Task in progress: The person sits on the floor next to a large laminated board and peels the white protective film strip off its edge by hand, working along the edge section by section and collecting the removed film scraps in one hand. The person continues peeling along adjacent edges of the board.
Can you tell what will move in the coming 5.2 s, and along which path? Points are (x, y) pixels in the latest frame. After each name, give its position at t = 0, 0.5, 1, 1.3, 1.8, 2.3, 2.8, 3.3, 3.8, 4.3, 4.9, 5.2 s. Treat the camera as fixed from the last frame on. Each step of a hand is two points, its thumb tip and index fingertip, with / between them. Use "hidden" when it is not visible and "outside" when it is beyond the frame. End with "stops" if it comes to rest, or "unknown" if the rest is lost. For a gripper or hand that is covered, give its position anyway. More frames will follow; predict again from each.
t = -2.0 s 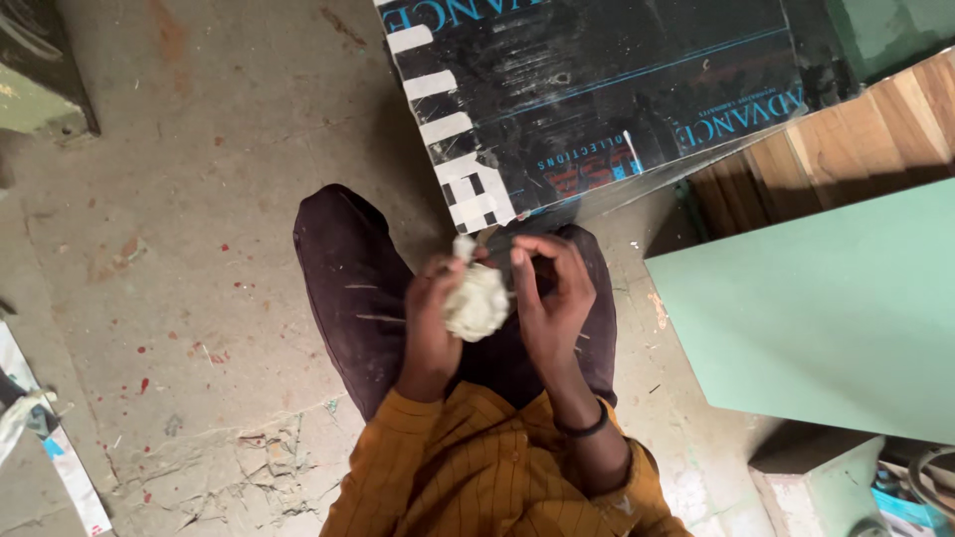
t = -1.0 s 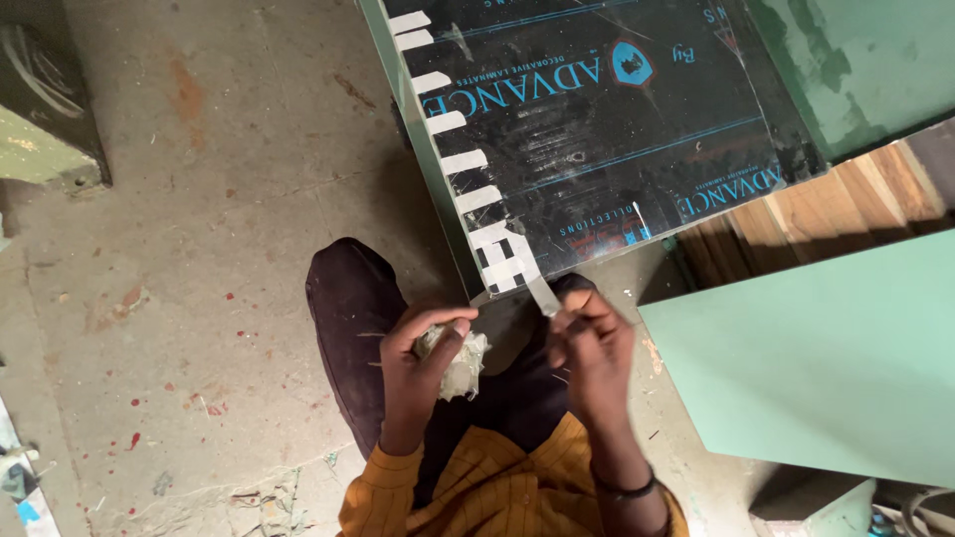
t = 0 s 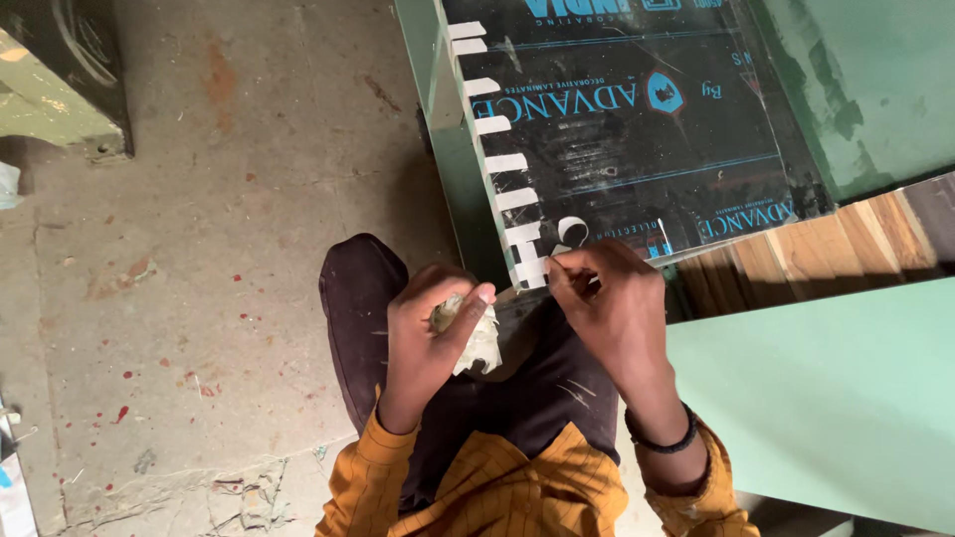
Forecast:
crumpled wad of white tape scraps: (472, 337) (456, 352) (463, 333) (455, 340) (461, 340) (477, 288) (489, 311) (488, 334) (507, 367) (465, 332) (477, 347) (481, 351)
short white tape strip: (522, 233) (522, 233) (522, 233) (520, 234) (518, 234) (495, 235) hidden hidden hidden hidden hidden hidden
white tape strip: (531, 264) (531, 264) (531, 264) (531, 264) (531, 264) (531, 264) (531, 264) (531, 269) (527, 311) (458, 270) (470, 285) (479, 285)
left hand: (490, 293)/(479, 295) (488, 293)/(497, 291) (461, 296)/(464, 266) (451, 300)/(465, 289) (457, 300)/(466, 290) (495, 254)/(483, 234) (503, 274)/(483, 277) (502, 295)/(492, 288) (518, 322)/(529, 320) (469, 294)/(464, 288) (482, 309)/(476, 307) (490, 312)/(493, 301)
right hand: (551, 268)/(565, 262) (479, 342)/(483, 323) (543, 245)/(541, 223) (542, 240)/(540, 226) (541, 241)/(544, 227) (498, 227)/(504, 214) (535, 232)/(523, 229) (526, 249)/(532, 237) (547, 362)/(551, 357) (527, 302)/(539, 293) (524, 296)/(533, 297) (535, 297)/(533, 304)

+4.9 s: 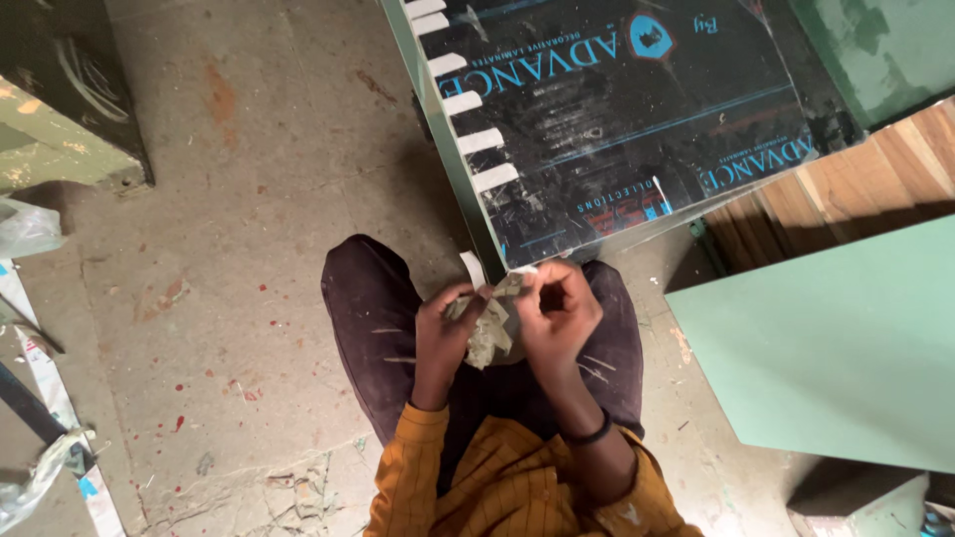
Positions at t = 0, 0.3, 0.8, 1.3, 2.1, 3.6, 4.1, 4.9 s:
crumpled wad of white tape scraps: (486, 331) (487, 336) (456, 277) (463, 307) (483, 341) (495, 346) (507, 344) (517, 338)
white tape strip: (473, 270) (478, 270) (418, 222) (436, 245) (471, 274) (486, 277) (498, 276) hidden
left hand: (487, 293)/(481, 291) (491, 296)/(495, 284) (444, 241)/(448, 230) (455, 268)/(458, 259) (487, 299)/(492, 294) (501, 302)/(510, 297) (512, 300)/(520, 298) (528, 301)/(537, 295)
right hand: (523, 276)/(532, 276) (535, 275)/(534, 282) (518, 284)/(533, 286) (548, 282)/(551, 283) (537, 274)/(548, 273) (557, 281)/(551, 286) (548, 274)/(550, 279) (556, 276)/(581, 257)

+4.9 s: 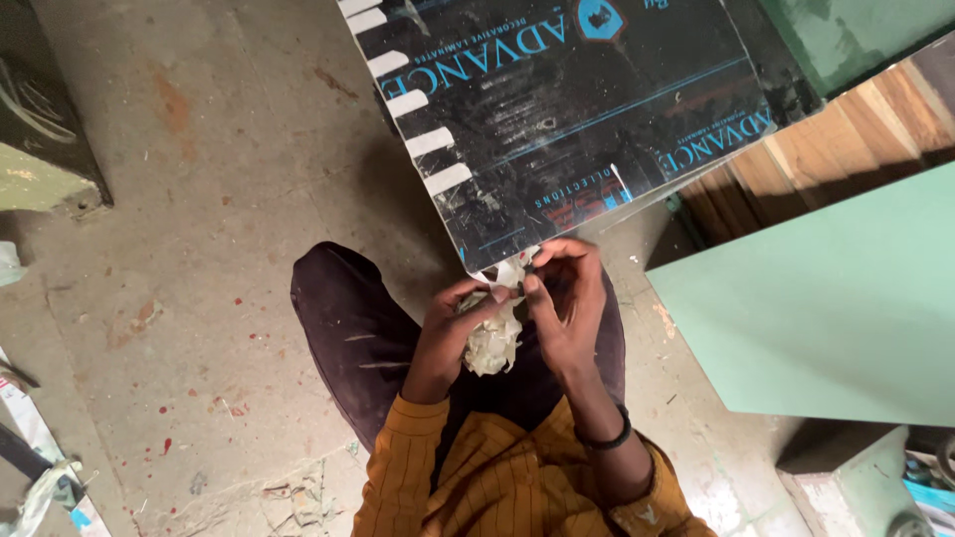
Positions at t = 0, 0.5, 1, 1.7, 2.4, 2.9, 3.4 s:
crumpled wad of white tape scraps: (491, 337) (486, 345) (511, 331) (513, 334) (516, 333) (432, 369) (459, 375)
left hand: (499, 299)/(508, 291) (496, 301)/(506, 292) (514, 273)/(522, 263) (516, 273)/(529, 270) (511, 286)/(522, 281) (430, 337)/(426, 285) (453, 327)/(470, 328)
right hand: (521, 274)/(545, 252) (541, 265)/(538, 273) (536, 283)/(543, 298) (553, 250)/(543, 259) (554, 255)/(549, 262) (557, 253)/(557, 271) (537, 249)/(540, 269)

